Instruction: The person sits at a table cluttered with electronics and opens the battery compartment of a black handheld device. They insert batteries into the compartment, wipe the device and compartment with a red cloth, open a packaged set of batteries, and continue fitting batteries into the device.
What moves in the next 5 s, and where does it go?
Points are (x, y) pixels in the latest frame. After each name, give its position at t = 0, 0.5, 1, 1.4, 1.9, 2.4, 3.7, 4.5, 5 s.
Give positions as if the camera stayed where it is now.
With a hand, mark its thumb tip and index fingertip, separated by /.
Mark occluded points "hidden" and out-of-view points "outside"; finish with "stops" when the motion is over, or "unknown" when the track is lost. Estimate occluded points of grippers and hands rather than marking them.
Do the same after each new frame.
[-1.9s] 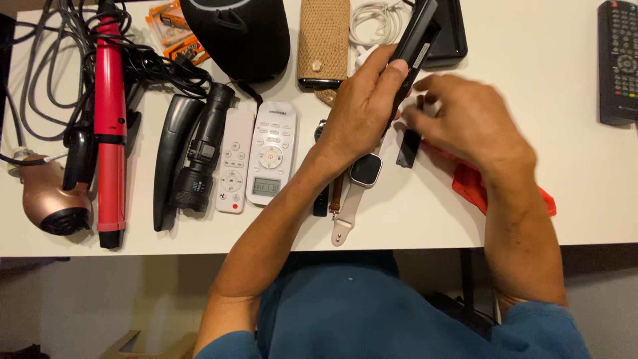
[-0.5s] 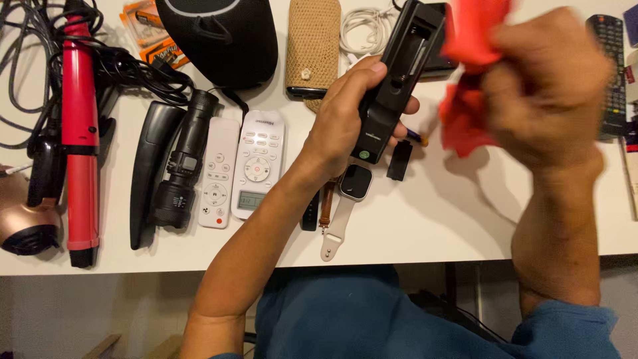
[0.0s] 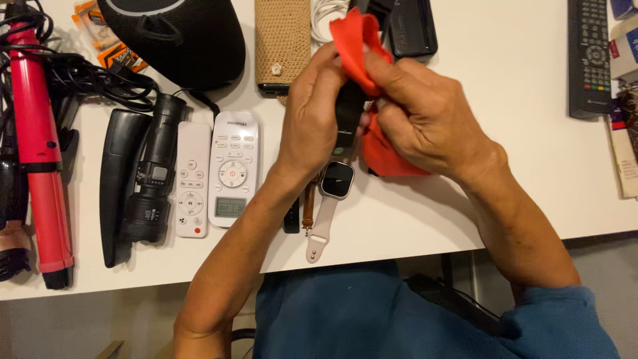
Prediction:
black remote control: (353, 90) (360, 89) (362, 82) (360, 83) (367, 108) (357, 105) (361, 113) (375, 101) (372, 99)
red cloth: (377, 100) (383, 106) (491, 116) (462, 100) (394, 88) (399, 143) (394, 90) (397, 122) (400, 125)
left hand: (336, 61)/(367, 48) (349, 74)/(375, 69) (339, 65)/(372, 56) (331, 54)/(372, 68) (357, 78)/(385, 84) (348, 79)/(379, 73) (342, 68)/(377, 84) (363, 83)/(383, 93) (363, 77)/(382, 94)
right hand: (390, 101)/(364, 61) (391, 102)/(372, 68) (560, 70)/(526, 60) (506, 56)/(492, 50) (414, 87)/(396, 57) (399, 110)/(378, 83) (416, 90)/(397, 60) (404, 94)/(393, 93) (404, 95)/(397, 81)

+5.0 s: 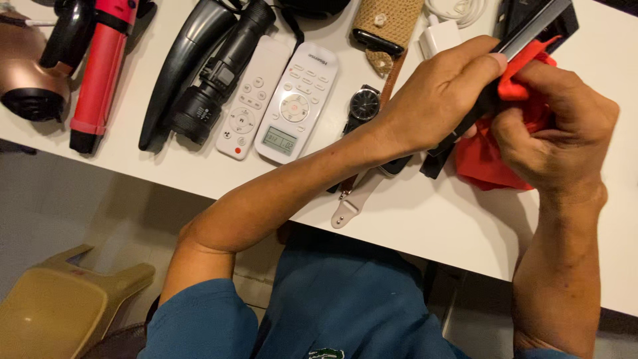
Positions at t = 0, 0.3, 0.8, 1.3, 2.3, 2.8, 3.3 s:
black remote control: (490, 85) (487, 83) (482, 99) (467, 138) (475, 141) (478, 137) (493, 146)
red cloth: (501, 125) (508, 111) (547, 187) (529, 193) stops
left hand: (497, 57)/(502, 84) (497, 52)/(504, 77) (489, 63)/(509, 73) (477, 123)/(480, 120) (470, 153)/(472, 118) (471, 151)/(478, 116) (479, 156)/(481, 142)
right hand: (513, 98)/(516, 79) (514, 93)/(531, 74) (552, 134)/(559, 120) (559, 119)/(557, 89) (591, 105)/(610, 95) unknown

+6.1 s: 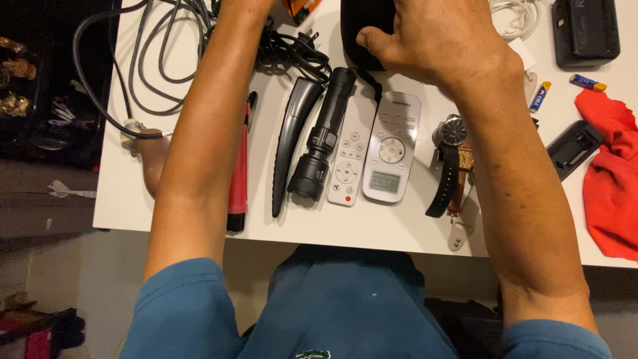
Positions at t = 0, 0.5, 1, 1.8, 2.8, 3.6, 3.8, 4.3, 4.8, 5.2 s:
orange battery pack: hidden hidden outside (627, 83) (593, 74) (583, 61) (582, 63) (574, 64) (583, 66) (587, 72)

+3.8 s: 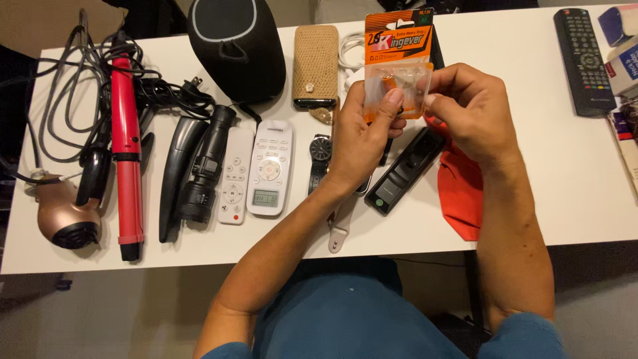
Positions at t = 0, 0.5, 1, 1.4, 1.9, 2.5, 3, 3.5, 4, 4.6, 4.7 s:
red cloth: (460, 187) (460, 187) (460, 187) (460, 187) (460, 187) (460, 187) (460, 187) (441, 154) (467, 146) stops
orange battery pack: (398, 66) (391, 69) (395, 68) (404, 72) (454, 85) (600, 171) (559, 163) stops
left hand: (397, 94)/(391, 90) (388, 91)/(391, 90) (390, 95)/(393, 92) (391, 101)/(400, 95) (447, 128)/(432, 152) (490, 198)/(480, 194) (472, 199)/(458, 196) (436, 181)/(420, 180) (415, 183)/(406, 172) (403, 178)/(398, 148) (402, 176)/(395, 145)
right hand: (432, 98)/(424, 89) (418, 111)/(415, 80) (404, 106)/(428, 67) (414, 94)/(428, 55) (468, 107)/(479, 67) (602, 185)/(617, 160) (602, 192)/(624, 178) (433, 173)/(452, 149) (468, 163)/(478, 152) stops

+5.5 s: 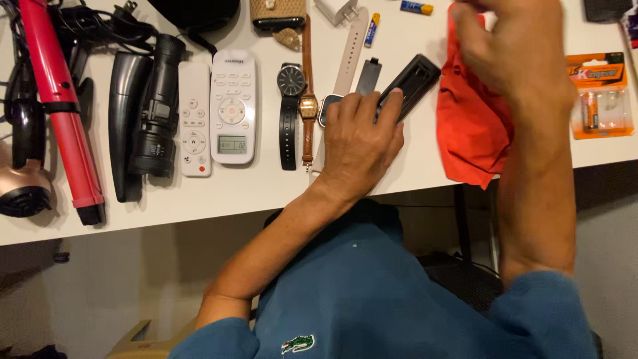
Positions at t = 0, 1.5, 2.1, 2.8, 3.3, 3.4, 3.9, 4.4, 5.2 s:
black remote control: (404, 92) outside outside outside (348, 2) (347, 5) (343, 7) (337, 18) (347, 31)
red cloth: (473, 110) (438, 133) stops
blue and yellow battery: (417, 8) outside outside outside outside outside (396, 10) (385, 30) (357, 78)
left hand: (398, 128)/(397, 92) (362, 22)/outside (340, 1)/outside outside outside outside outside outside (326, 3)/outside
right hand: (475, 21)/(469, 8) outside outside (409, 2)/outside outside/(407, 6) (400, 0)/(403, 9) (380, 21)/(390, 21) (382, 19)/(381, 10) (353, 59)/(353, 43)

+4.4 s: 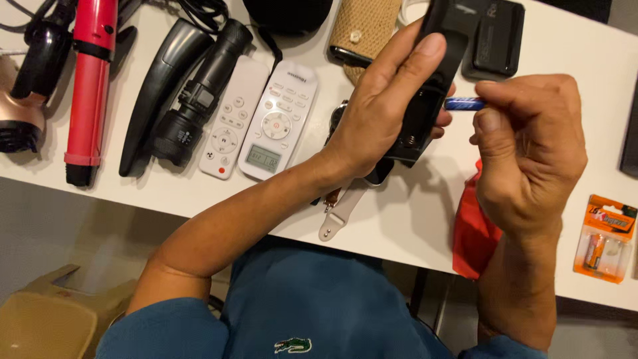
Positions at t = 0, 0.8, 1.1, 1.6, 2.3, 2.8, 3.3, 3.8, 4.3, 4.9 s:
black remote control: (435, 80) (437, 96) (432, 92) (426, 91) (434, 104) (430, 96) (425, 100) (427, 100) (433, 92) (424, 94)
blue and yellow battery: (466, 104) (418, 136) (411, 134) (417, 116) (425, 132) (421, 125) (417, 126) (420, 127) (426, 120) (421, 114)
blue and yellow battery: (446, 108) (446, 108) (446, 108) (446, 108) (446, 108) (471, 98) (502, 87) (497, 89) (421, 125) (410, 131)
left hand: (429, 44)/(456, 27) (436, 65)/(460, 56) (423, 56)/(445, 76) (411, 50)/(436, 72) (440, 63)/(453, 91) (425, 55)/(447, 80) (416, 53)/(442, 87) (421, 57)/(445, 78) (427, 69)/(446, 75) (415, 61)/(437, 84)
right hand: (485, 106)/(487, 97) (432, 127)/(442, 114) (417, 118)/(426, 110) (413, 121)/(443, 102) (522, 137)/(546, 124) (452, 121)/(452, 103) (503, 95)/(509, 69) (500, 100)/(517, 79) (424, 134)/(434, 108) (403, 155)/(417, 115)

